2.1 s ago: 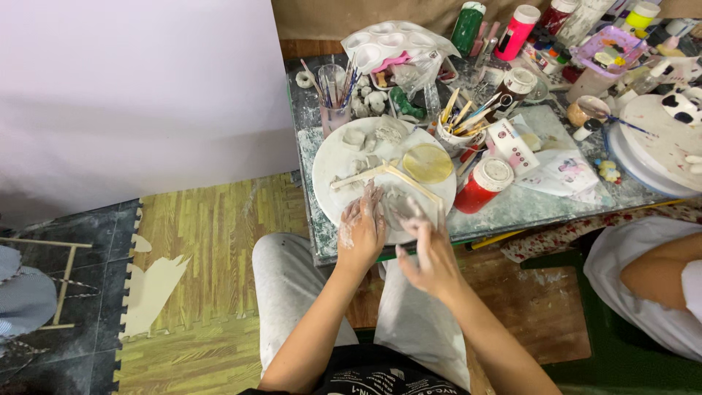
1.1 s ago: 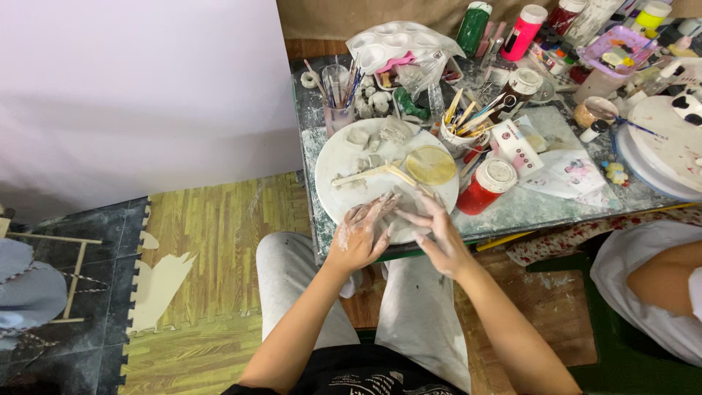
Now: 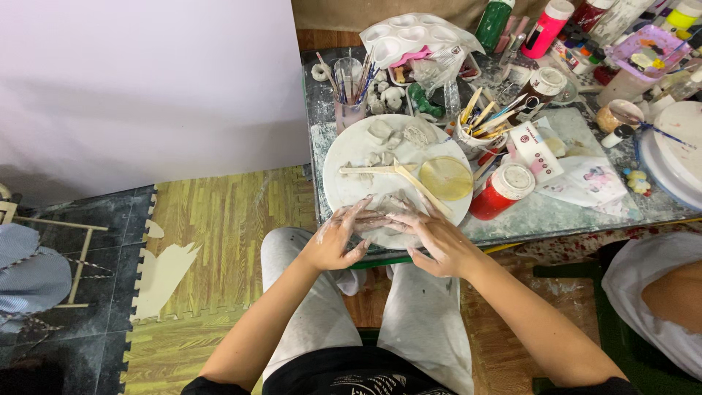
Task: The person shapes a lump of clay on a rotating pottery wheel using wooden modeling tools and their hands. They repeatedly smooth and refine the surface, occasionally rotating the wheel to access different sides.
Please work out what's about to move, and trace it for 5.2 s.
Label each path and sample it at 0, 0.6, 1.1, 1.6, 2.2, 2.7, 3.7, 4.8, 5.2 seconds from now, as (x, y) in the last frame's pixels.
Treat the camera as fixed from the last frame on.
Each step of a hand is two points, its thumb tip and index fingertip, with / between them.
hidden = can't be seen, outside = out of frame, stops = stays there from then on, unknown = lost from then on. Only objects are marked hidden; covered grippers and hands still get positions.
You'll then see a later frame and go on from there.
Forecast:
left hand: (371, 241)/(375, 190) (386, 233)/(378, 184) (386, 245)/(388, 199) (387, 233)/(368, 183) (386, 240)/(376, 189) (379, 247)/(373, 195) (390, 241)/(388, 187) (383, 250)/(377, 195) (382, 224)/(360, 171)
right hand: (414, 250)/(396, 214) (421, 237)/(419, 207) (421, 247)/(407, 215) (426, 227)/(419, 198) (412, 235)/(401, 199) (412, 245)/(397, 203) (426, 239)/(414, 196) (416, 256)/(403, 221) (419, 232)/(416, 187)

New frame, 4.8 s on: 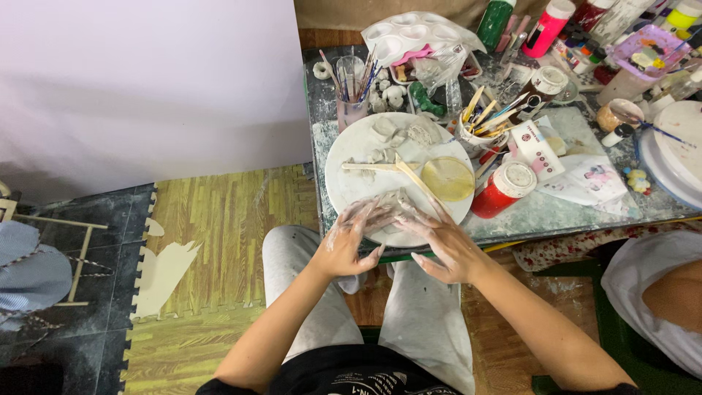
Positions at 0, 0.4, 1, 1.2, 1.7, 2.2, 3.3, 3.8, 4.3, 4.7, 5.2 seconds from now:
left hand: (384, 248)/(379, 193) (383, 223)/(361, 169) (369, 234)/(361, 185) (370, 238)/(360, 190) (384, 250)/(365, 212) (407, 265)/(381, 218) (398, 256)/(360, 218) (399, 256)/(374, 216) (404, 259)/(360, 219) (401, 259)/(361, 219) (405, 261)/(374, 223)
right hand: (417, 255)/(404, 220) (421, 231)/(417, 185) (403, 245)/(385, 203) (400, 252)/(383, 209) (434, 243)/(456, 206) (418, 255)/(450, 215) (405, 251)/(417, 206) (410, 248)/(410, 206) (400, 260)/(405, 217) (415, 248)/(428, 198) (420, 251)/(425, 216)

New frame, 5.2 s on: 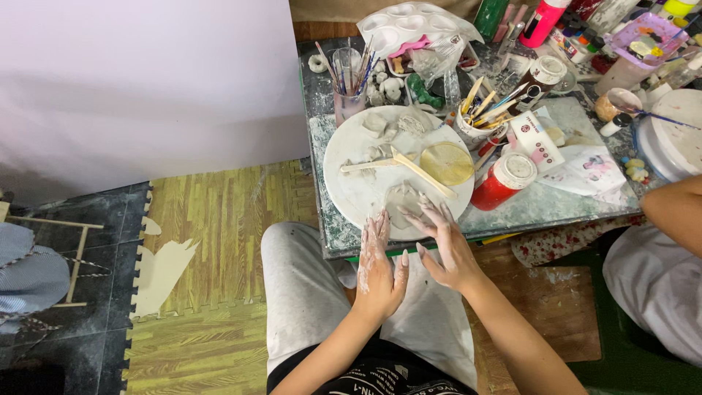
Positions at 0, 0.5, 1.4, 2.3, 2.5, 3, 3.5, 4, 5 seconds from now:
wooden modeling tool with angled tip: (423, 174) (423, 174) (423, 174) (423, 174) (423, 174) (423, 174) (420, 176) (455, 162) (493, 230)
flat oval piece of gray clay: (405, 204) (405, 204) (405, 204) (405, 204) (405, 204) (405, 204) (405, 204) (405, 204) (426, 206)
left hand: (405, 255)/(373, 218) (406, 255)/(372, 217) (389, 239)/(371, 202) (393, 232)/(372, 180) (388, 235)/(374, 181) (386, 238)/(368, 180) (413, 268)/(408, 215) (402, 255)/(379, 203) (401, 257)/(394, 217)
right hand: (420, 244)/(425, 209) (426, 245)/(422, 207) (451, 217)/(460, 189) (439, 232)/(438, 185) (439, 237)/(433, 193) (441, 231)/(441, 189) (430, 197)/(426, 173) (461, 171)/(470, 163) (487, 228)/(487, 234)

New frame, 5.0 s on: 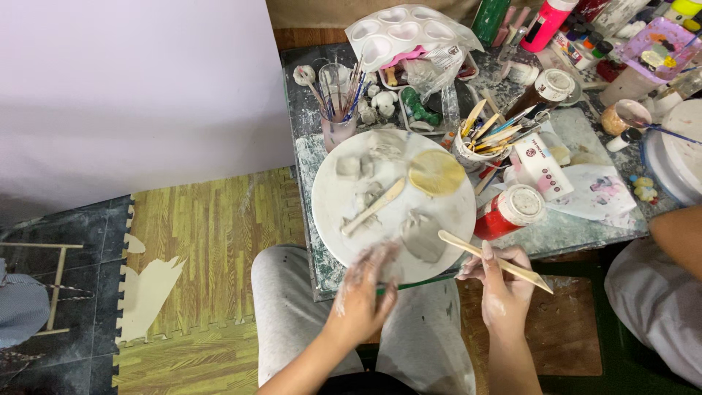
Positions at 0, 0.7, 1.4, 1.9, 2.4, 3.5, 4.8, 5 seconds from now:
wooden modeling tool with angled tip: (496, 261) (494, 256) (458, 250) (454, 246) (455, 249) (470, 267) (461, 263) (482, 264)
flat oval piece of gray clay: (423, 236) (439, 210) stops
left hand: (398, 282)/(389, 241) (375, 253)/(377, 225) (393, 253)/(389, 221) (394, 256)/(392, 223) (397, 255)/(393, 221) (387, 251)/(387, 221) stops
right hand: (487, 249)/(487, 255) (481, 248)/(481, 247) (446, 241)/(455, 246) (441, 242)/(448, 246) (441, 236)/(449, 246) (458, 248)/(464, 255) (446, 249)/(451, 257) (468, 247)/(472, 255)

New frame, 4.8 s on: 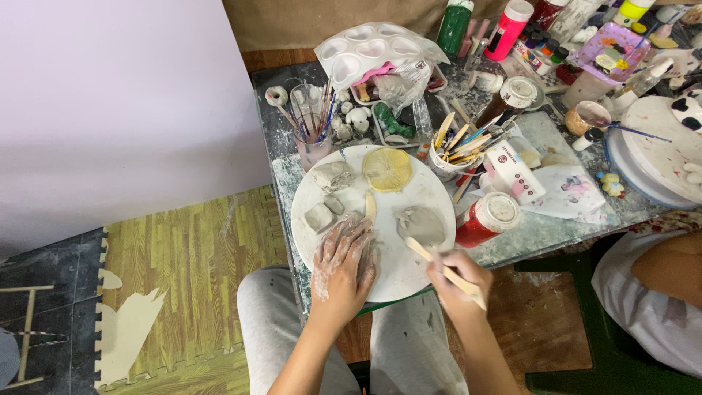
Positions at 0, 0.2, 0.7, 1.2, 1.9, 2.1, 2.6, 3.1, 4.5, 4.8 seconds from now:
wooden modeling tool with angled tip: (446, 272) (467, 272) (446, 257) (458, 260) (452, 257) (487, 267) (472, 281) (474, 279) (480, 271) (482, 266)
left hand: (373, 264)/(369, 232) (373, 264)/(370, 233) (370, 262)/(368, 232) (371, 260)/(367, 231) (369, 260)/(367, 232) (367, 258)/(366, 229) (355, 253)/(358, 225) (409, 276)/(424, 239) (406, 296)/(402, 233) (406, 297)/(401, 236)
right hand: (432, 257)/(438, 265) (453, 254)/(458, 262) (435, 250)/(440, 257) (445, 249)/(449, 255) (440, 252)/(447, 257) (474, 254)/(480, 259) (458, 275)/(463, 275) (458, 276)/(465, 273) (465, 266)/(467, 265) (464, 257)/(464, 264)

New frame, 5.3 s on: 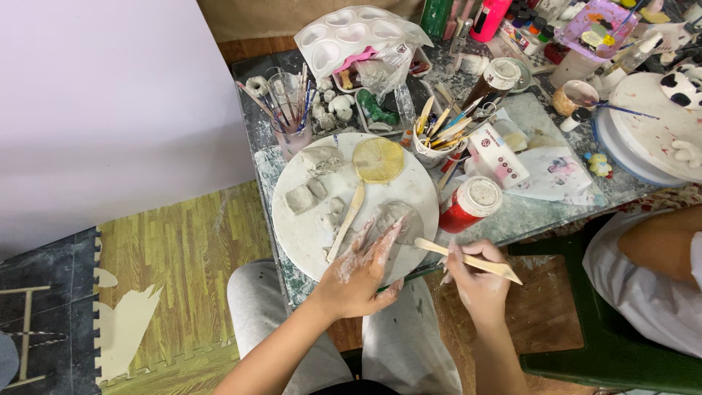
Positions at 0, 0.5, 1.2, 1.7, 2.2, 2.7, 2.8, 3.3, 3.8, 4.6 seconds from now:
wooden modeling tool with angled tip: (468, 260) (462, 257) (474, 259) (449, 271) (466, 221) (380, 167) (411, 151) (458, 246) (426, 178) (436, 237)
flat oval piece of gray clay: (398, 222) (398, 222) (398, 222) (398, 222) (392, 230) (392, 228) (390, 230) (381, 241) (372, 239) (349, 245)
left hand: (398, 286)/(393, 223) (400, 284)/(394, 221) (396, 285)/(397, 224) (394, 284)/(402, 226) (382, 289)/(404, 249) (409, 298)/(413, 242) (404, 299)/(411, 246) (386, 307)/(392, 251) (413, 289)/(404, 234) (369, 266)/(337, 207)
right hand: (448, 249)/(455, 254) (445, 252)/(450, 255) (451, 246)/(459, 250) (436, 269)/(440, 265) (473, 224)/(463, 219) (392, 155)/(391, 161) (422, 138)/(419, 141) (454, 244)/(457, 244) (433, 188)/(431, 174) (424, 237)/(415, 233)

